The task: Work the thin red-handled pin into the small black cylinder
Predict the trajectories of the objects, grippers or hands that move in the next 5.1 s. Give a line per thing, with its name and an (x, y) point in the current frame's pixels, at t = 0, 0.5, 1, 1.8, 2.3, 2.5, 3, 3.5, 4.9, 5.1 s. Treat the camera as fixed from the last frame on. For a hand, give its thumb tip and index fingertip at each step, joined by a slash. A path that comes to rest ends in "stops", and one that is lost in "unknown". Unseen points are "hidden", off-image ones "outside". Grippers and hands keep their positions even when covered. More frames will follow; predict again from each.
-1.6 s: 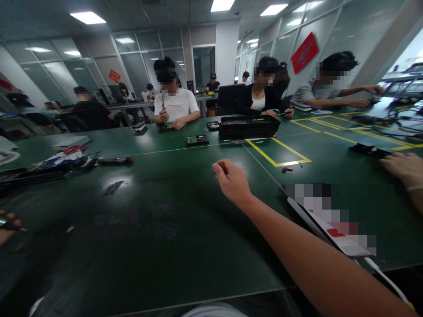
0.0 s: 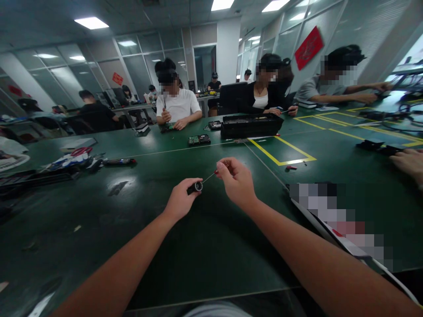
right hand: (219, 164)/(216, 167) (214, 168)/(214, 170) (213, 172)/(212, 176) (214, 169)/(211, 177) (214, 171)/(210, 175) (214, 171)/(210, 169) (212, 175)/(207, 171) (211, 175)/(210, 170) (215, 165)/(216, 174) (213, 168)/(215, 174)

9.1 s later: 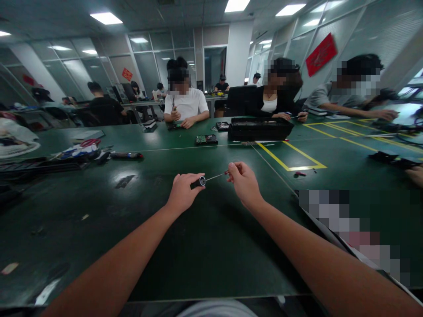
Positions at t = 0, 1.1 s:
small black cylinder with silver rim: (199, 182) (191, 173)
left hand: (203, 186)/(205, 175) (198, 174)/(196, 167)

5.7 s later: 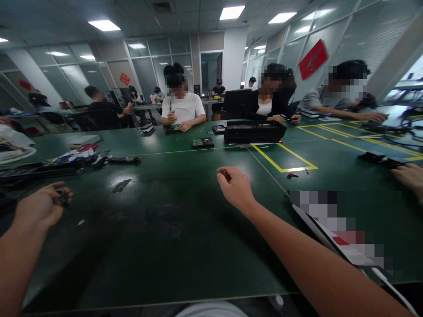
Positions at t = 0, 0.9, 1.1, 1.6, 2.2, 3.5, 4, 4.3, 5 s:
thin red-handled pin tool: (227, 176) (227, 177) (216, 178) (213, 180) (215, 179) (212, 181) (214, 183) stops
small black cylinder with silver rim: (61, 198) (196, 188) stops
left hand: (63, 196)/(63, 186) (200, 194)/(204, 181) stops
right hand: (219, 174)/(216, 173) (216, 172)/(219, 181) (219, 171)/(217, 175) (215, 176)/(213, 176) (218, 173)/(217, 176) (210, 179)/(215, 182) (216, 172)/(215, 183) (215, 179)/(210, 174) (214, 175)/(212, 182)

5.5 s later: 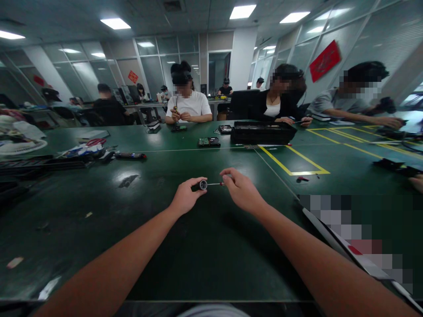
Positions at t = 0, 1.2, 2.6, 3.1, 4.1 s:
thin red-handled pin tool: (221, 183) (220, 181) (229, 176) (240, 175) (240, 171)
left hand: (205, 191)/(207, 179) (205, 191)/(208, 179) (208, 189)/(210, 178) (212, 185)/(209, 179) (207, 172)/(209, 170)
right hand: (224, 176)/(220, 176) (224, 176)/(221, 176) (235, 166)/(231, 173) (233, 167)/(229, 167) (237, 167)/(233, 169)

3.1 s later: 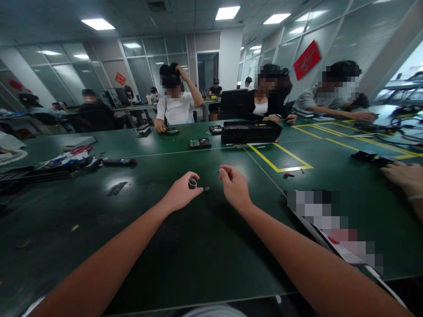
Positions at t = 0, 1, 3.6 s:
left hand: (202, 188)/(199, 181) (197, 174)/(199, 172) unknown

